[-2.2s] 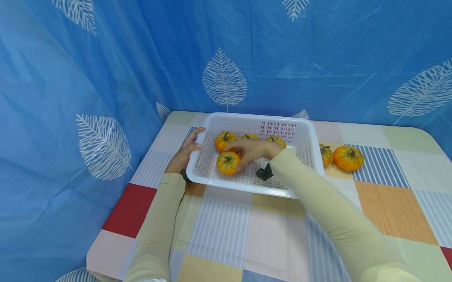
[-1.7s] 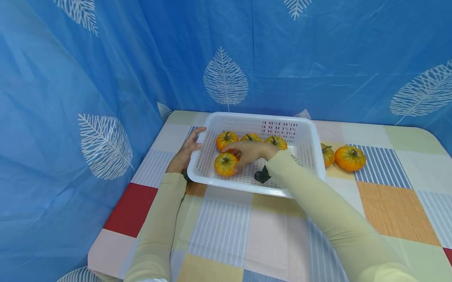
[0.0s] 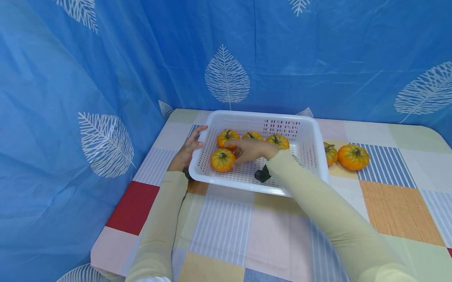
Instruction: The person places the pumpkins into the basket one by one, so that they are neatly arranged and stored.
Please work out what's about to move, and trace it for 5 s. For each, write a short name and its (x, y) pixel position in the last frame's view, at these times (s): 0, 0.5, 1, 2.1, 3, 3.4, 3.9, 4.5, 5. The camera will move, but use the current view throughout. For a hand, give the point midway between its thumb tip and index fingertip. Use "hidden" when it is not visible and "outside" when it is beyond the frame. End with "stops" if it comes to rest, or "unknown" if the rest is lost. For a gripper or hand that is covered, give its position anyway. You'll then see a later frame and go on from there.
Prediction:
right hand: (229, 156) (231, 152) (231, 146) (237, 145) (248, 144) (258, 143) (273, 147) (289, 153) (302, 158)

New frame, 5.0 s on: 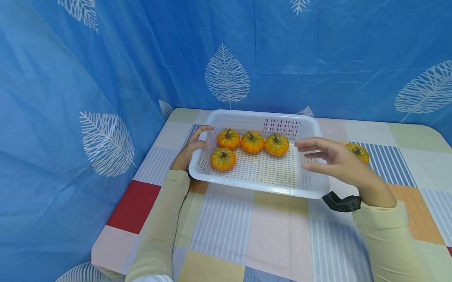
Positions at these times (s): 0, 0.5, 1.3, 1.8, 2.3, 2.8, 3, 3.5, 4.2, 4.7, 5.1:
right hand: (302, 156) (315, 157) (333, 154) (352, 146) (373, 137) (367, 143) (364, 146) (359, 151) (360, 151) (361, 150) (366, 146)

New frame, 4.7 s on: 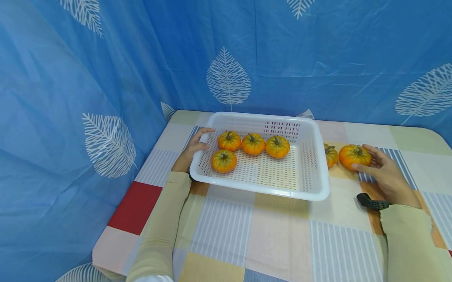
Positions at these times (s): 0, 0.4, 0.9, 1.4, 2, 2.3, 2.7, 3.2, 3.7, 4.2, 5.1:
small orange pumpkin: (355, 157) (359, 154) (360, 148) (358, 143) (351, 141) (346, 143) (339, 147) (329, 150) (321, 156) (309, 161) (282, 158)
right hand: (361, 152) (366, 149) (369, 142) (366, 139) (361, 139) (355, 141) (345, 144) (335, 149) (326, 156) (314, 161) (286, 157)

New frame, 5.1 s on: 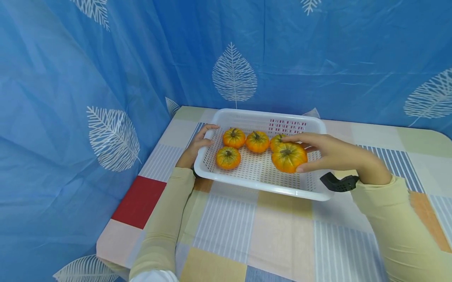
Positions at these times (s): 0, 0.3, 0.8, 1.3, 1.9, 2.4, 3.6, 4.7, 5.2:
small orange pumpkin: (289, 157) (281, 158) (274, 156) (264, 155) (256, 157) (255, 162) stops
right hand: (292, 156) (284, 156) (276, 153) (266, 152) (258, 155) (258, 160) (258, 161) (266, 151) (279, 147)

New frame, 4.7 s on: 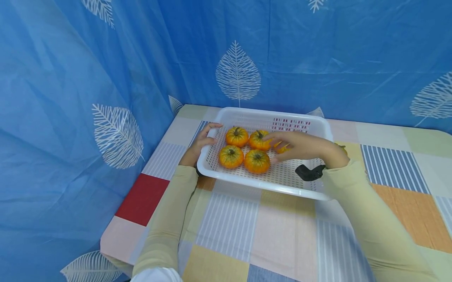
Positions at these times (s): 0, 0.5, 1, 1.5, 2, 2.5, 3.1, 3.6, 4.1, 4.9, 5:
right hand: (270, 151) (283, 147) (300, 144) (318, 144) (334, 145) (348, 136) (356, 135) (350, 143) (343, 151) stops

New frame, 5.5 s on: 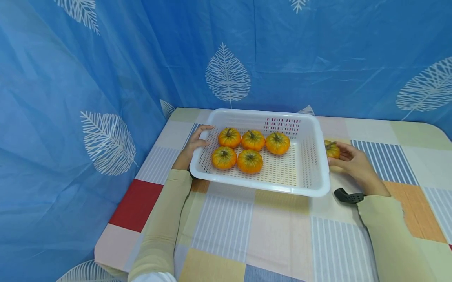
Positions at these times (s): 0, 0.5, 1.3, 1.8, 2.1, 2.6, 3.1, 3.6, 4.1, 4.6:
small orange pumpkin: (332, 151) (337, 147) (343, 134) (331, 137) (325, 141) (320, 146) (318, 149) (308, 150) (293, 153) (284, 157)
right hand: (335, 150) (345, 145) (351, 130) (340, 134) (334, 139) (328, 144) (326, 148) (313, 148) (298, 150) (288, 154)

